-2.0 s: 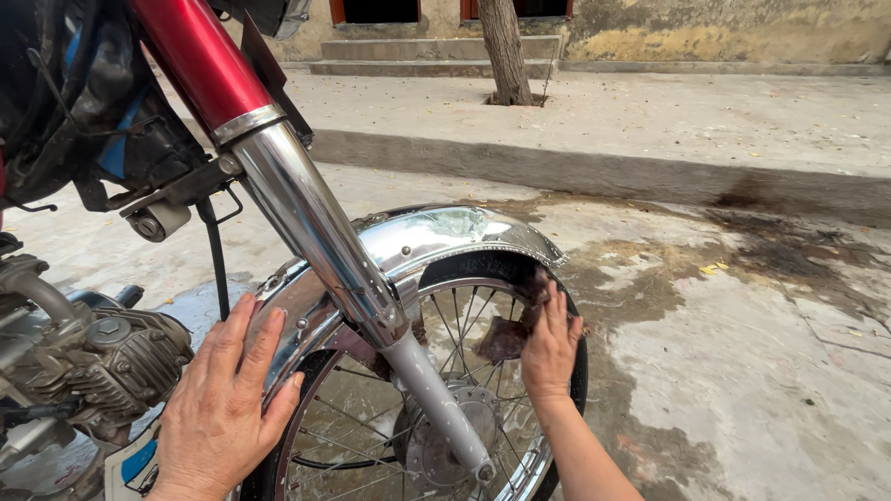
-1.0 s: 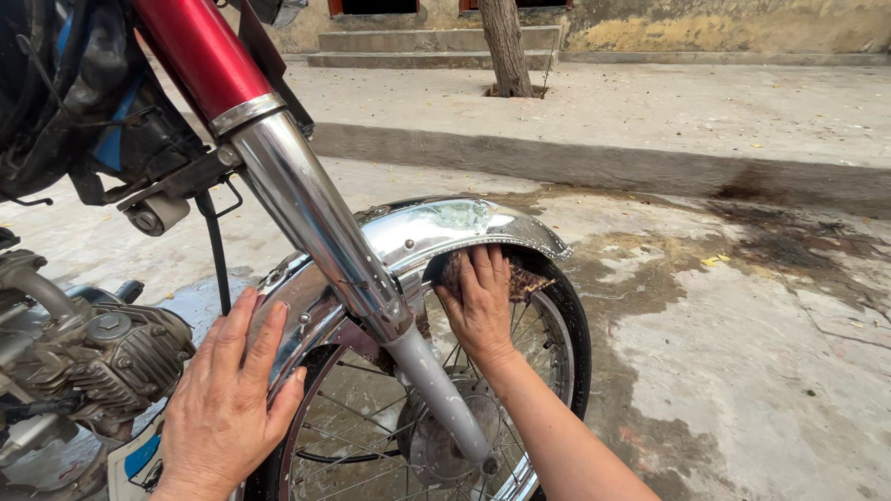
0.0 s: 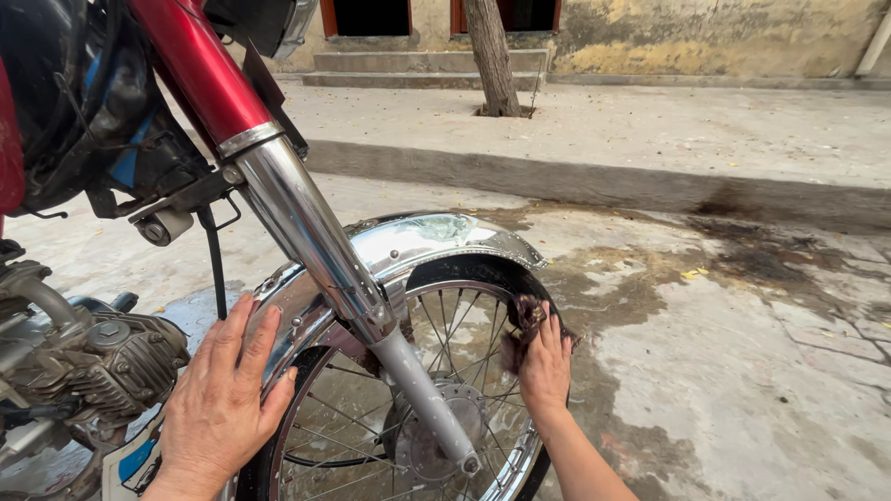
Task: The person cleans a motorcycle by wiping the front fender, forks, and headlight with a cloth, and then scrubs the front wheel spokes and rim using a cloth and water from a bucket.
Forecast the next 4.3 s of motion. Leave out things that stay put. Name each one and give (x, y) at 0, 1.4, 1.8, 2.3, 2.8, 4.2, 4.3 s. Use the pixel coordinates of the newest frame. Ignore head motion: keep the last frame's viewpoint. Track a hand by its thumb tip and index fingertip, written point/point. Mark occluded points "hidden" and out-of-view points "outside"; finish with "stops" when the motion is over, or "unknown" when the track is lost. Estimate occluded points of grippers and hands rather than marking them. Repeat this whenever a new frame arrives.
dark maroon cleaning cloth: (526, 331) (463, 266) (563, 356) (506, 321) (526, 325) (541, 390) (539, 396)
right hand: (524, 341)/(535, 305) (461, 253)/(450, 218) (571, 334)/(587, 317) (501, 306)/(499, 287) (534, 355)/(522, 322) (558, 413)/(541, 385) (567, 406)/(541, 374)

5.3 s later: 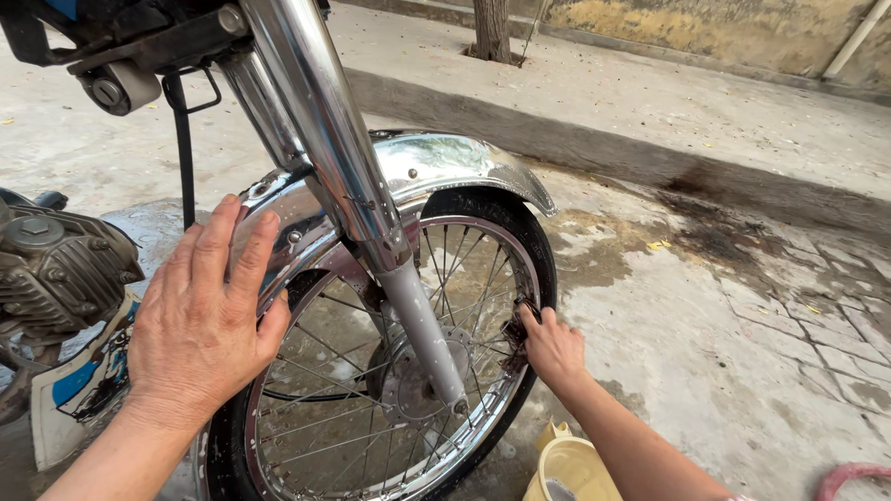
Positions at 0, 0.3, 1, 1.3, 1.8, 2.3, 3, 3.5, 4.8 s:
dark maroon cleaning cloth: (518, 334) (512, 333) (514, 325) (513, 327) (509, 325) (513, 333) (532, 361) (510, 348) (492, 312)
right hand: (533, 338)/(524, 306) (528, 334)/(517, 307) (532, 319)/(523, 306) (529, 321)/(521, 309) (522, 315)/(519, 305) (524, 322)/(520, 307) (541, 339)/(529, 307) (536, 343)/(529, 336) (487, 305)/(496, 294)

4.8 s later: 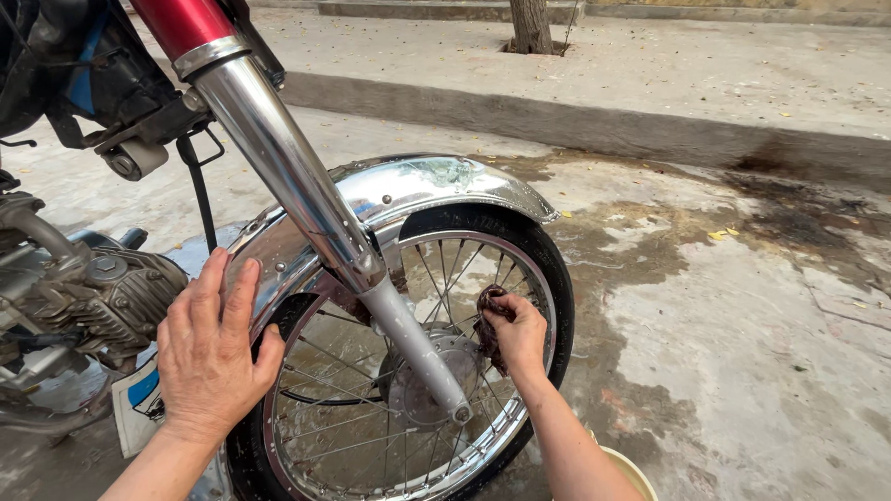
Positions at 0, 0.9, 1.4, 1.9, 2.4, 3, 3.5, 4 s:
dark maroon cleaning cloth: (493, 320) (462, 345) (458, 342) (469, 368) (440, 341) (473, 366) (474, 372) (464, 347)
right hand: (487, 313)/(497, 302) (465, 360)/(461, 350) (454, 360)/(458, 346) (475, 383)/(472, 368) (442, 356)/(440, 334) (469, 369)/(478, 360) (470, 377)/(479, 368) (463, 354)/(468, 343)

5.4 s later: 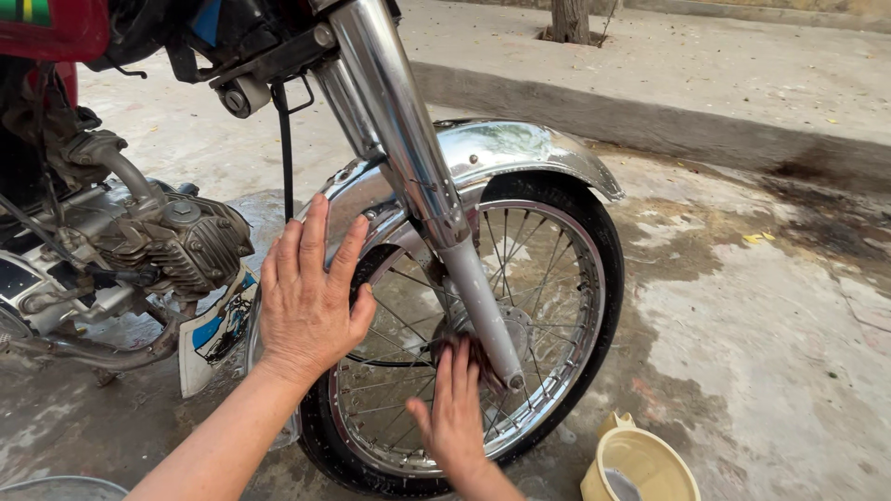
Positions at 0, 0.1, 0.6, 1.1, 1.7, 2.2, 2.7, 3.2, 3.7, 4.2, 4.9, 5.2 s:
dark maroon cleaning cloth: (457, 349) (453, 328) (453, 337) (446, 320) (420, 353) (395, 331) (401, 342) (365, 322) (388, 339) (368, 327) (364, 330) (374, 337)
left hand: (359, 287)/(357, 214) (360, 289)/(358, 216) (356, 292)/(355, 218) (321, 337)/(325, 264) (318, 346)/(321, 282) (321, 344)/(324, 284) (318, 345)/(324, 288) (319, 349)/(318, 288) (315, 352)/(318, 293) stops
right hand: (406, 402)/(451, 348) (408, 372)/(452, 320) (414, 390)/(455, 338) (448, 347)/(441, 322) (423, 390)/(412, 370) (391, 358)/(386, 337) (414, 362)/(406, 340) (366, 336)/(362, 319) (394, 356)/(395, 340) (366, 335)/(368, 319) (365, 336)/(366, 323) (379, 345)/(378, 331)

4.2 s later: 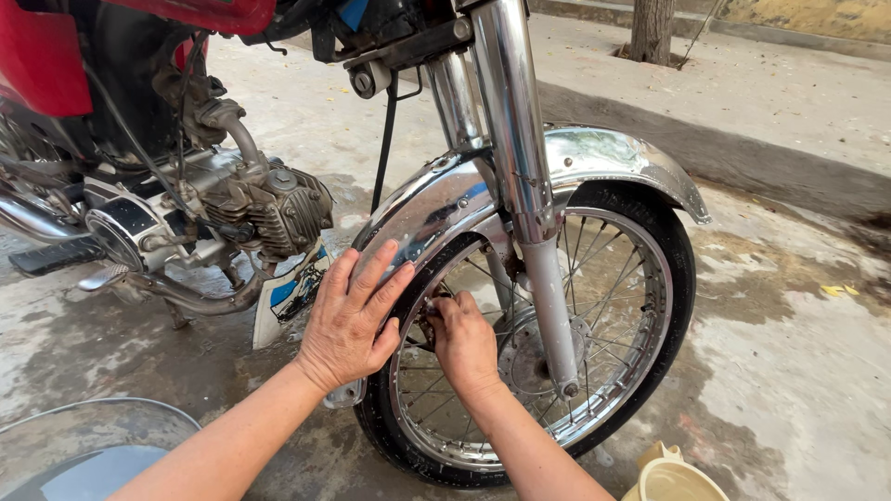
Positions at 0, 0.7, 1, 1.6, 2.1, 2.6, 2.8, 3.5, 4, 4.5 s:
dark maroon cleaning cloth: (436, 312) (432, 315) (440, 322) (454, 290) (390, 356) (381, 446) (383, 418) (396, 241) (415, 251) (406, 254)
left hand: (392, 322)/(408, 267) (391, 326)/(407, 272) (393, 324)/(407, 273) (381, 300)/(381, 253) (377, 299)/(379, 253) (373, 295)/(377, 248) (367, 293)/(372, 239) (329, 189)/(350, 186) (340, 210)/(350, 190) (326, 209)/(335, 190)
right hand: (433, 319)/(437, 305) (432, 320)/(434, 308) (443, 330)/(444, 317) (463, 304)/(465, 293) (390, 375)/(381, 363) (398, 456)/(384, 452) (409, 440)/(394, 427) (383, 236)/(392, 213) (378, 189)/(418, 185) (384, 195)/(404, 199)

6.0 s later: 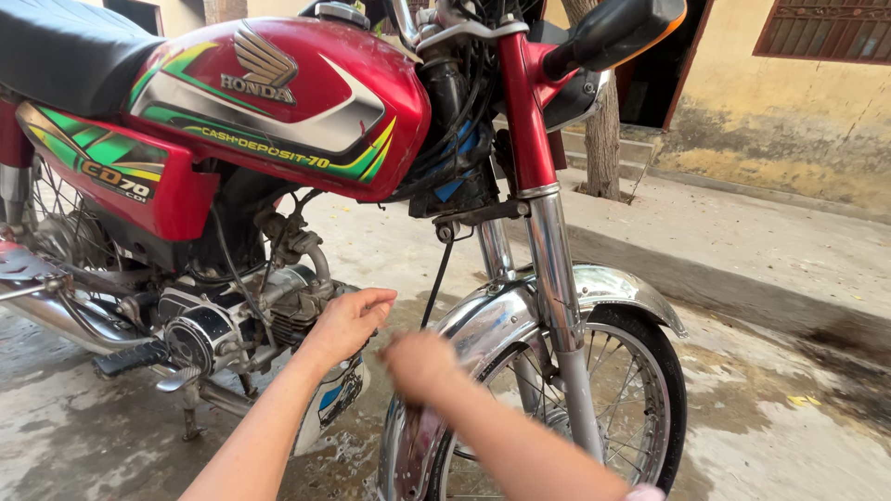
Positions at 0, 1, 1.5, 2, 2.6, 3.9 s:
dark maroon cleaning cloth: (397, 365) (478, 304) (481, 128) (451, 175) (449, 158) (489, 218)
left hand: (388, 311)/(393, 296) (487, 312)/(471, 259) (477, 143)/(478, 95) (439, 168)/(444, 142) (447, 141)/(449, 127) (477, 221)/(478, 201)
right hand: (401, 372)/(392, 364) (521, 272)/(482, 248) (522, 236)/(574, 171) (531, 236)/(576, 171) (532, 238)/(574, 174) (529, 245)/(571, 181)

